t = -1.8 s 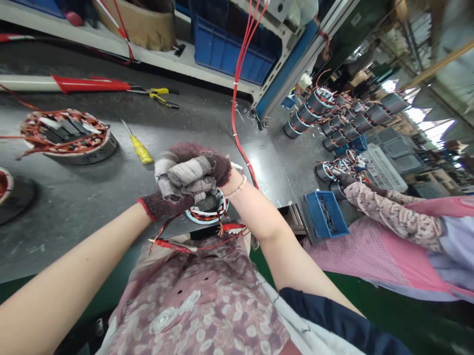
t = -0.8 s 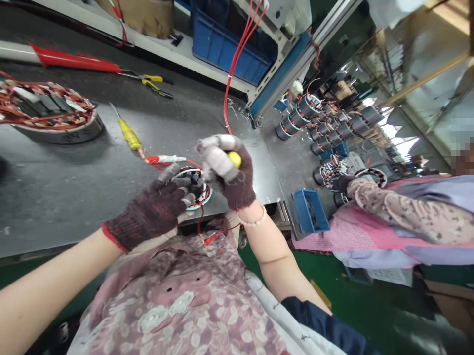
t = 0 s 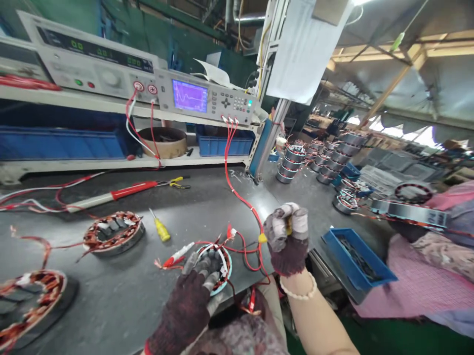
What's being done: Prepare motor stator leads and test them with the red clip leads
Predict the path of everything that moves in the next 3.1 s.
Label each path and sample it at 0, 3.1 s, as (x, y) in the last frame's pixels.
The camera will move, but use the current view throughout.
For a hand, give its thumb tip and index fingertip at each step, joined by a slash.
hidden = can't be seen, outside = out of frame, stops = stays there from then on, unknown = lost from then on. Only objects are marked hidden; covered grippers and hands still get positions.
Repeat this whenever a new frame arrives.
stator with light blue rim: (211, 268) (222, 256)
long yellow screwdriver: (288, 225) (225, 209)
red clip test leads: (243, 251) (250, 281)
left hand: (214, 287)/(217, 284) (228, 252)/(232, 248)
right hand: (299, 209)/(281, 219) (234, 278)/(234, 273)

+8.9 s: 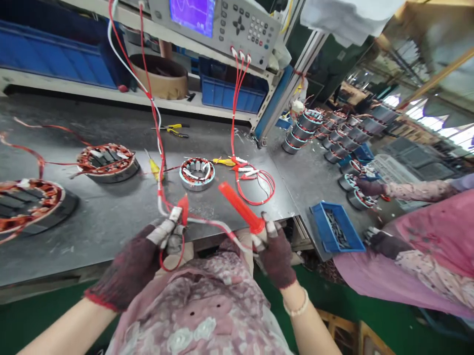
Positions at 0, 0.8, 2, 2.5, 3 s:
stator with light blue rim: (197, 174) (197, 174) (296, 172) stops
copper-wound stator: (108, 163) (108, 163) (108, 163) (108, 163) (132, 178)
red and white test probe: (248, 215) (177, 245) hidden (105, 136) (91, 139)
single red alligator clip lead: (181, 210) (176, 207) hidden (139, 138) (139, 138)
right hand: (250, 240)/(259, 217) (214, 207)/(209, 191) (291, 177)/(293, 172) (143, 190)/(148, 182) unknown

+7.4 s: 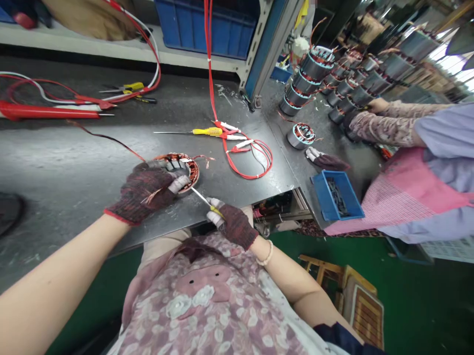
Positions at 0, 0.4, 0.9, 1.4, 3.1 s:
copper-wound stator: hidden (173, 174) (170, 175) (173, 181) (178, 183)
short yellow-handled pick tool: (211, 206) (213, 203) (214, 198) (210, 194) (192, 217)
right hand: (210, 214)/(208, 202) (210, 210)/(207, 198) (195, 192)/(196, 196) (203, 201)/(203, 187) (184, 241)/(186, 224)

